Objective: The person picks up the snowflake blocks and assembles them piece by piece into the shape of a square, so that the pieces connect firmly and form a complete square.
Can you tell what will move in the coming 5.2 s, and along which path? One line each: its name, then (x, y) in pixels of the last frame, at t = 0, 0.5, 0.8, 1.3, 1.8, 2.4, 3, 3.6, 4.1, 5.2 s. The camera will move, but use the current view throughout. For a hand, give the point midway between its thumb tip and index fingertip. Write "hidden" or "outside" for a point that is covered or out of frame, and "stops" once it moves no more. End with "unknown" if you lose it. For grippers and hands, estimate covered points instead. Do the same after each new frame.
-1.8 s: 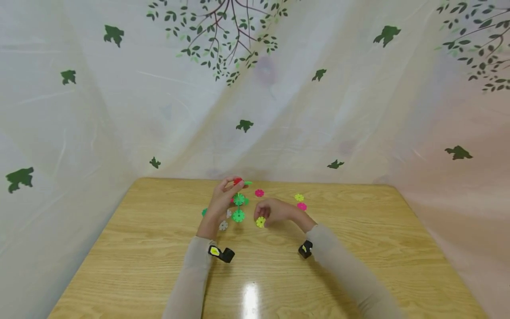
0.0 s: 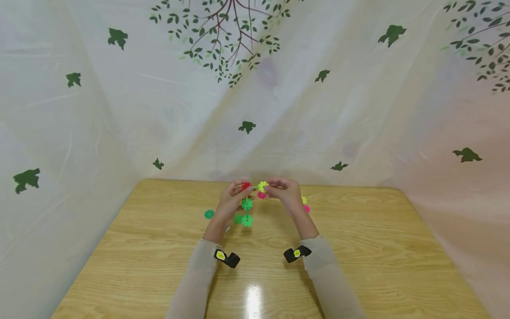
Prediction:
pink snowflake block: (308, 209) (308, 209) (308, 209) (308, 209) (308, 209) (308, 209) (304, 208) (291, 206) (277, 186) (272, 187)
right hand: (267, 185) (267, 185) (267, 186) (266, 187) (267, 187) (297, 195) (306, 209) (294, 203) (279, 185) (273, 187)

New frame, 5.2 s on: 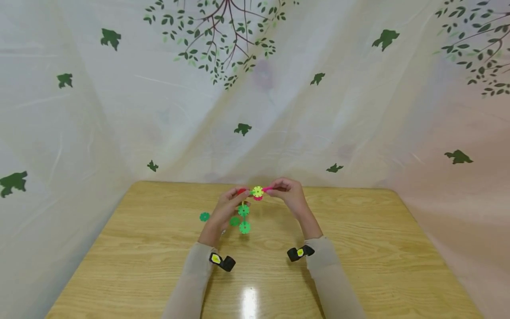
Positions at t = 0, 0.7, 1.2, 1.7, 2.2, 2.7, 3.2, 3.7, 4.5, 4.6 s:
snowflake block assembly: (243, 209) (237, 212) (238, 213) (231, 210) (228, 208) (228, 210) (229, 211) stops
yellow snowflake block: (257, 191) (250, 194) (251, 195) (242, 190) (239, 189) (239, 191) (241, 192) stops
pink snowflake block: (268, 190) (259, 193) (260, 195) (251, 190) (247, 187) (247, 188) (250, 189) stops
pink snowflake block: (258, 198) (258, 198) (258, 198) (258, 198) (258, 198) (257, 198) (261, 202) (265, 207) (265, 192) (264, 192)
left hand: (250, 191) (250, 192) (252, 193) (243, 189) (240, 187) (241, 188) (243, 190) stops
right hand: (269, 190) (260, 193) (260, 195) (256, 190) (260, 192) (257, 200) (260, 203) (265, 205) (266, 189) (265, 189)

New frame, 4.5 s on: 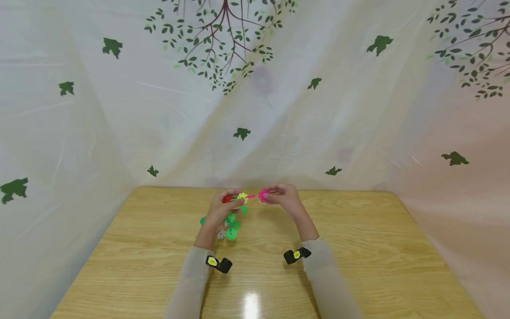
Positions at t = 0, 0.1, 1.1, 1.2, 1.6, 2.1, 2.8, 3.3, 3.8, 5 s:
snowflake block assembly: (230, 216) (231, 216) (231, 217) (231, 217) (232, 217) (232, 217) (229, 218) (227, 217) (248, 223) (243, 234)
yellow snowflake block: (242, 198) (243, 198) (243, 199) (244, 199) (244, 198) (244, 198) (240, 199) (238, 199) (252, 202) (239, 221)
pink snowflake block: (251, 196) (251, 196) (252, 197) (252, 198) (251, 197) (251, 196) (247, 198) (244, 195) hidden (240, 213)
pink snowflake block: (264, 195) (263, 195) (261, 196) (260, 197) (260, 196) (259, 195) (254, 197) (251, 193) (261, 192) (239, 206)
left hand: (244, 196) (244, 196) (244, 197) (245, 197) (245, 197) (247, 196) (244, 195) (240, 193) (256, 200) (241, 208)
right hand: (265, 193) (264, 192) (261, 194) (261, 194) (260, 193) (260, 192) (256, 194) (253, 191) (262, 189) (246, 197)

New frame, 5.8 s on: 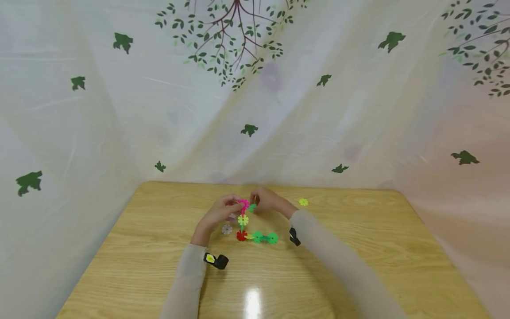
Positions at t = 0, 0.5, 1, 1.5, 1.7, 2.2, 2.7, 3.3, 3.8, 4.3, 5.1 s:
yellow snowflake block: (304, 202) (304, 202) (304, 202) (304, 202) (304, 202) (304, 202) (304, 202) (303, 201) (302, 201) (272, 200) (264, 203)
right hand: (254, 208) (262, 203) (258, 204) (258, 205) (256, 205) (256, 207) (261, 204) (298, 197) (302, 203) (275, 197) (266, 201)

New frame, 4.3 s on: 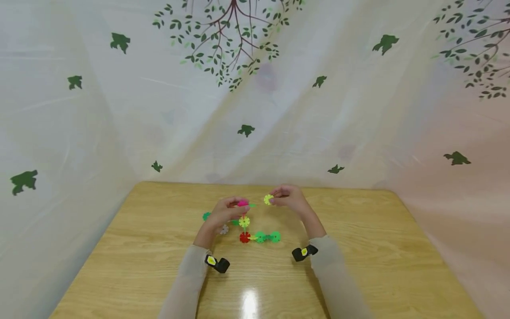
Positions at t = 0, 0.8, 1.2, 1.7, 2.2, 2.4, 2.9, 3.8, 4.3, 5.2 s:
snowflake block assembly: (250, 232) (251, 232) (252, 232) (258, 232) (257, 230) (256, 230) (252, 220) (247, 209) (250, 213) (254, 222)
yellow snowflake block: (244, 222) (245, 221) (247, 222) (251, 222) (249, 221) (250, 221) (246, 212) (241, 204) (245, 208) (248, 213)
pink snowflake block: (243, 204) (244, 203) (245, 203) (247, 204) (246, 202) (247, 201) (242, 194) (238, 189) (241, 191) (245, 196)
green snowflake block: (252, 206) (253, 205) (253, 206) (255, 206) (254, 205) (255, 204) (251, 196) (246, 189) (249, 193) (253, 197)
yellow snowflake block: (269, 199) (260, 203) (260, 203) (260, 202) (261, 202) (261, 202) (257, 194) (252, 187) (255, 191) (260, 197)
white snowflake block: (224, 229) (224, 229) (224, 229) (224, 229) (224, 229) (224, 229) (224, 229) (224, 229) (242, 245) (274, 206)
left hand: (249, 204) (249, 204) (250, 205) (253, 205) (253, 203) (253, 203) (248, 195) (244, 190) (247, 194) (251, 198)
right hand: (272, 197) (263, 201) (263, 201) (264, 200) (263, 200) (264, 200) (263, 200) (226, 230) (242, 247) (276, 205)

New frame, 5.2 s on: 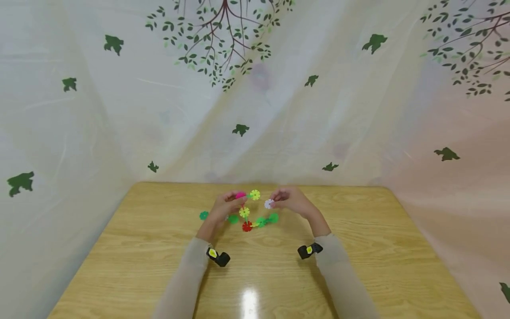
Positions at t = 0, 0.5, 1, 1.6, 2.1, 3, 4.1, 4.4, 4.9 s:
snowflake block assembly: (250, 220) (252, 221) (252, 222) (252, 223) (251, 224) (251, 226) (231, 226) (227, 226) (225, 226)
yellow snowflake block: (244, 212) (246, 212) (245, 214) (246, 215) (246, 214) (246, 217) (226, 216) (221, 216) (220, 217)
pink snowflake block: hidden hidden (245, 206) (245, 207) (246, 207) (246, 209) (227, 209) (222, 209) (219, 210)
pink snowflake block: (241, 195) (243, 195) (243, 197) (244, 197) (244, 198) (245, 199) (227, 198) (222, 198) (219, 200)
green snowflake block: (249, 196) (250, 197) (251, 198) (252, 199) (252, 199) hidden (235, 200) (230, 201) hidden
yellow snowflake block: (255, 195) (258, 195) (257, 197) (259, 198) (258, 199) (259, 200) (241, 199) (236, 200) (235, 201)
white snowflake block: (269, 204) (270, 195) (268, 196) (269, 197) (268, 198) (268, 199) (251, 200) (246, 200) (243, 201)
left hand: (247, 196) (249, 197) (249, 198) (250, 199) (252, 198) (252, 199) (235, 198) stops
right hand: (271, 203) (271, 193) (269, 196) (269, 198) (268, 198) (268, 200) (251, 210) (240, 216) (237, 216)

